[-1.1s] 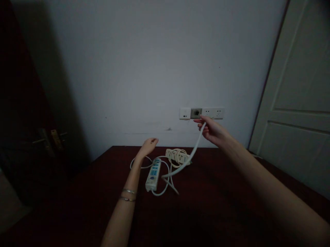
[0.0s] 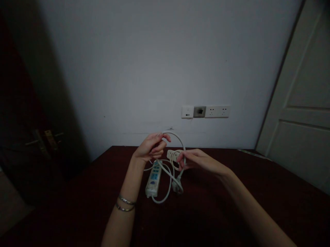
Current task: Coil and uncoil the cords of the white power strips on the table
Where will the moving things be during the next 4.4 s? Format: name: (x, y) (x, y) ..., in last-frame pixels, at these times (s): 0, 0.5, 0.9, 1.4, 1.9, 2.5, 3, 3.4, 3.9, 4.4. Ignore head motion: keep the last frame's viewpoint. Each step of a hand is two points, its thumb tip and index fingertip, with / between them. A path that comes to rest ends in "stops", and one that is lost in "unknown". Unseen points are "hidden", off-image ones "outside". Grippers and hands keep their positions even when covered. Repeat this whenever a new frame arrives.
left hand: (163, 135)/(169, 141) (178, 138)/(184, 145) (166, 134)/(168, 140) (199, 163)/(198, 156) (187, 174)/(191, 178) (182, 156)/(180, 161) (178, 148)/(178, 157) (173, 141)/(173, 150) (180, 153)/(181, 150) (180, 152)/(182, 156)
right hand: (183, 153)/(179, 161) (198, 137)/(193, 143) (195, 150)/(196, 160) (222, 130)/(222, 128) (194, 149)/(191, 148) (186, 157)/(181, 162) (185, 148)/(185, 157) (187, 146)/(186, 152) (184, 152)/(184, 159) (185, 149)/(186, 157)

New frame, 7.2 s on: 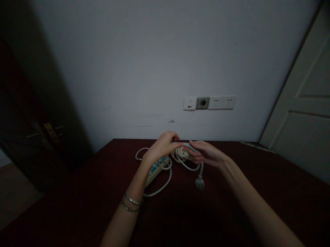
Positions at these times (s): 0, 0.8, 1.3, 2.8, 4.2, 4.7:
left hand: (184, 143)/(180, 144) (179, 133)/(178, 141) (178, 131)/(176, 143) (199, 171)/(185, 174) (189, 181)/(192, 180) (189, 170)/(190, 170)
right hand: (189, 143)/(187, 151) (191, 136)/(196, 144) (192, 135)/(200, 144) (217, 123)/(216, 130) (205, 127)/(204, 133) (204, 128)/(204, 131)

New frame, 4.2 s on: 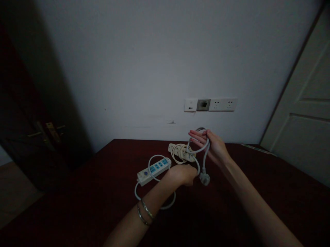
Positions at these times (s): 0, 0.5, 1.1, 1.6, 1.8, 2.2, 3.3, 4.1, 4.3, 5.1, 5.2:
white power strip with blue sockets and cord: (154, 171) (153, 170) (157, 170) (146, 173) (157, 169) (157, 171) (157, 170) (145, 173) stops
left hand: (190, 183)/(193, 181) (190, 171)/(191, 171) (181, 157)/(185, 159) (194, 162)/(198, 164) (185, 169)/(193, 164) (190, 189)/(204, 186) (187, 162)/(185, 166) (187, 140)/(195, 147) (180, 134)/(182, 142) (187, 143)/(186, 145) (190, 145)/(188, 146)
right hand: (206, 129)/(205, 134) (205, 129)/(205, 133) (264, 128)/(270, 127) (200, 134)/(202, 138) (204, 132)/(205, 136) (209, 128)/(207, 133) (231, 124)/(229, 126) (209, 130)/(208, 133) (203, 131)/(206, 138) (202, 132)/(205, 138) (206, 131)/(210, 137)

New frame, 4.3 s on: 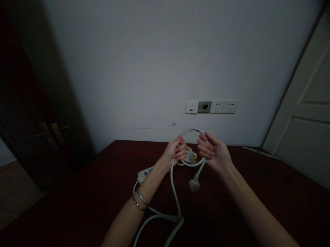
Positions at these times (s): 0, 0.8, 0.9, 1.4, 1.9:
white power strip with blue sockets and cord: (147, 174) (147, 173) (148, 173) (155, 173) (156, 170)
left hand: (182, 136)/(184, 144) (189, 145)/(187, 147) (191, 147)/(189, 148) (182, 204)/(187, 198) (180, 191)/(188, 189)
right hand: (204, 134)/(207, 141) (203, 134)/(206, 140) (206, 133)/(211, 139) (229, 137)/(237, 140) (201, 138)/(202, 135)

